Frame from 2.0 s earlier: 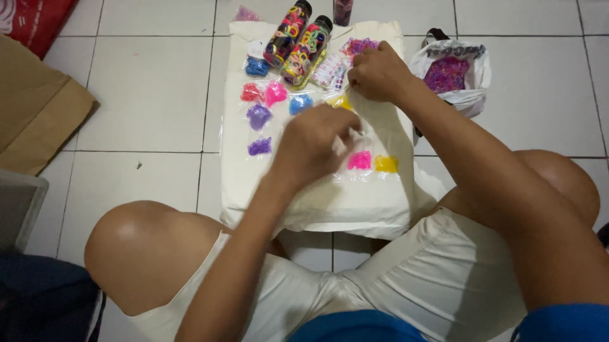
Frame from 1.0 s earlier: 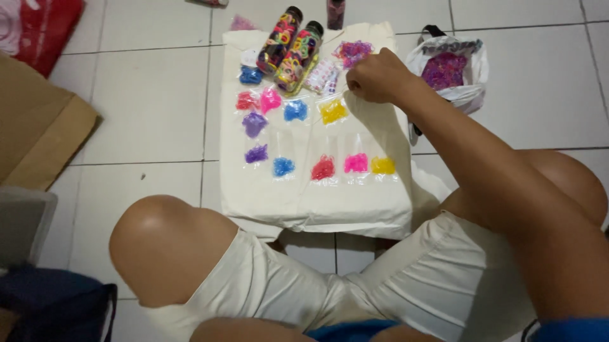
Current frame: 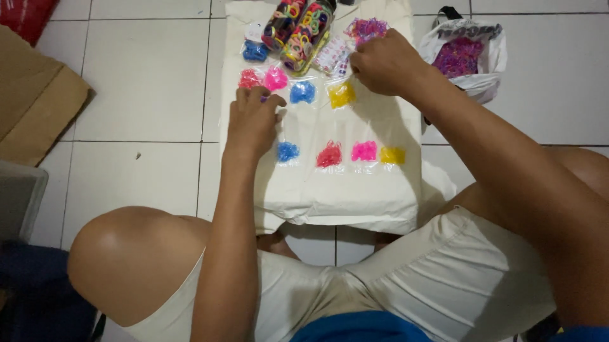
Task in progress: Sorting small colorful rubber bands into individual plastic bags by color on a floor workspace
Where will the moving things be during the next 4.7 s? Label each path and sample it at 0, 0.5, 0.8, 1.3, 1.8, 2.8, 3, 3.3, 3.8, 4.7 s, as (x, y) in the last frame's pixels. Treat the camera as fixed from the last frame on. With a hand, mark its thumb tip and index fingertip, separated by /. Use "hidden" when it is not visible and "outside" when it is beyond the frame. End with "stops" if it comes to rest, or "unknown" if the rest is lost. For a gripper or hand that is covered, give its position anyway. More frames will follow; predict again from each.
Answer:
small clear bag of blue rubber bands: (287, 151) (301, 142) (292, 132) (293, 144) hidden hidden hidden hidden hidden hidden
small clear bag of red rubber bands: (329, 154) (329, 154) (329, 154) (329, 154) (329, 154) (329, 154) (334, 149) (336, 144) (335, 138) (334, 130)
left hand: (277, 116)/(282, 105) (293, 110)/(294, 109) (292, 102)/(292, 104) (289, 113)/(291, 91) (322, 130)/(326, 109) (327, 121)/(326, 119) (328, 118)/(328, 119) (331, 114)/(331, 115) (337, 110)/(337, 109) (341, 104)/(336, 114)
right hand: (361, 67)/(366, 66) (312, 102)/(313, 102) (316, 97)/(314, 95) (391, 65)/(384, 62) (372, 61)/(374, 60) (378, 99)/(374, 86) (379, 96)/(378, 92) (357, 92)/(357, 91) (356, 106)/(349, 111) (357, 127)/(347, 120)

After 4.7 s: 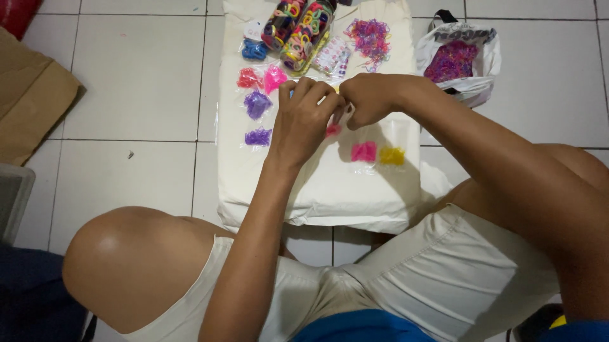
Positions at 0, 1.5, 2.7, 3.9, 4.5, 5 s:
small clear bag of red rubber bands: (333, 127) (332, 151) stops
left hand: (341, 101)/(336, 111) (313, 122)/(317, 124) (319, 122)/(321, 105) (349, 141)/(347, 106) (289, 106)/(293, 80) (278, 124)/(283, 111)
right hand: (356, 124)/(346, 118) outside (435, 52)/(414, 27) (386, 69)/(379, 65) (374, 77)/(367, 74) (355, 70)/(354, 65)

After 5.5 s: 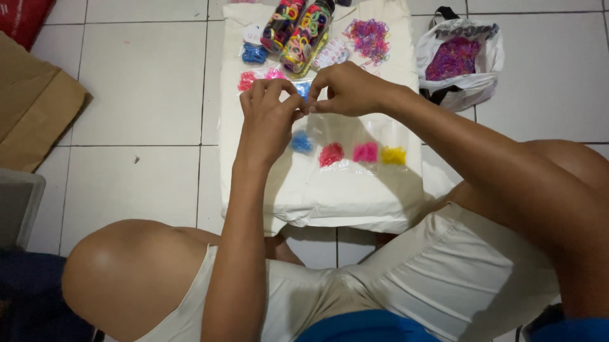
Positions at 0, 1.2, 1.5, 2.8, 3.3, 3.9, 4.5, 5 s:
small clear bag of blue rubber bands: (302, 139) (334, 62) (357, 87) (361, 105) (352, 112) (351, 120) (331, 128) (283, 134)
left hand: (301, 113)/(302, 113) (296, 86)/(288, 52) (346, 115)/(326, 61) (338, 318)/(332, 320) (376, 137)/(332, 55) (372, 135)/(349, 81) (354, 132)/(342, 98) (304, 142)/(289, 107)
right hand: (315, 112)/(316, 106) (363, 71)/(360, 70) (388, 87)/(379, 82) (370, 100)/(373, 98) (368, 109)/(359, 110) (371, 113)/(367, 111) (376, 55)/(368, 50) (386, 73)/(380, 67)

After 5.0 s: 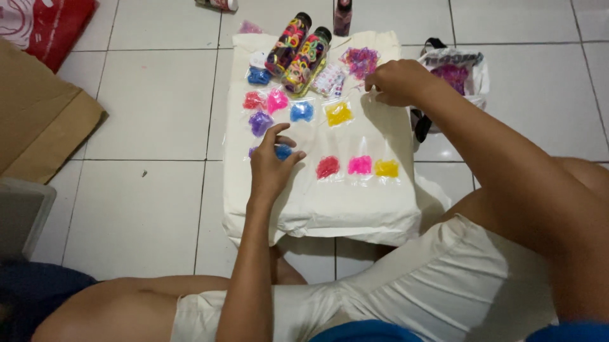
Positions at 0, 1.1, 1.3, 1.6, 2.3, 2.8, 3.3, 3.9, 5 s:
left hand: (302, 159)/(289, 126) (301, 158)/(293, 133) (301, 158)/(294, 133) (301, 159)/(295, 133) (302, 160)/(298, 133) (304, 160)/(301, 132) (304, 161)/(299, 134) (304, 162)/(294, 130) (306, 163)/(295, 130)
right hand: (379, 96)/(373, 90) (375, 81)/(370, 81) (375, 84)/(372, 82) (367, 99)/(370, 93) (381, 90)/(378, 86) (360, 74)/(363, 72) (365, 81)/(361, 73) (370, 107)/(372, 99) (372, 73)/(371, 67)

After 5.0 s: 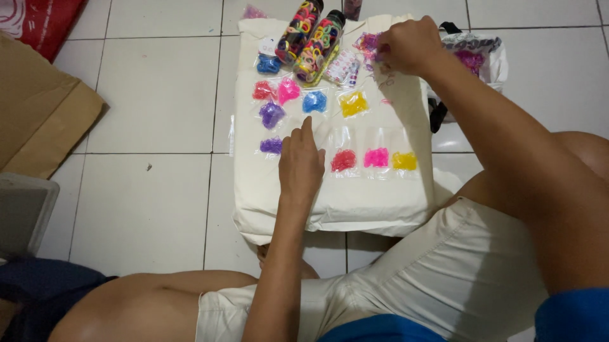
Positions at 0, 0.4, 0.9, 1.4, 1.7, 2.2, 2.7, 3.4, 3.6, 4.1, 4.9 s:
right hand: (386, 57)/(386, 51) (372, 67)/(370, 60) (388, 50)/(386, 50) (374, 57)/(376, 56) (377, 58)/(380, 58) (383, 63)/(385, 59) (376, 71)/(379, 66) (379, 69)/(378, 65) (391, 78)/(387, 73) (390, 89)/(385, 85) (382, 96)/(392, 95)

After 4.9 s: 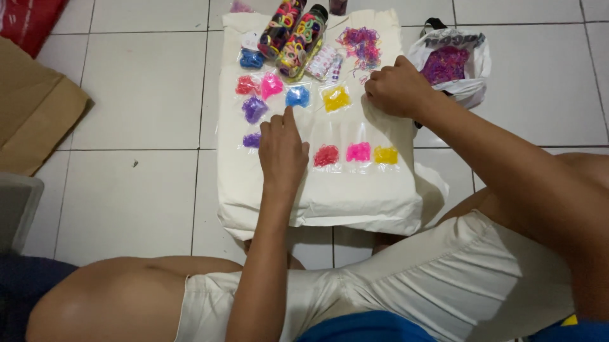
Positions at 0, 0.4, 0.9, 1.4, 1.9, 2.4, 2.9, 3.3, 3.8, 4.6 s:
small clear bag of pink rubber bands: (359, 151) (359, 151) (361, 145) (348, 130) (349, 112) (349, 126) (364, 142) (375, 156) stops
left hand: (302, 147)/(288, 109) (356, 166)/(337, 119) (356, 165)/(338, 121) (354, 143)/(337, 111) (358, 129)/(348, 106) (362, 138)/(356, 127) (374, 150)/(365, 141) (378, 165)/(372, 141) (373, 163)/(361, 128) (372, 163)/(360, 130)
right hand: (368, 94)/(378, 93) (366, 114)/(365, 112) (361, 123)/(362, 125) (362, 115)/(364, 111) (369, 97)/(373, 92) (369, 70)/(370, 83) (386, 62)/(385, 56) (389, 55)/(386, 49) (389, 64)/(388, 62) (384, 75)/(377, 78)

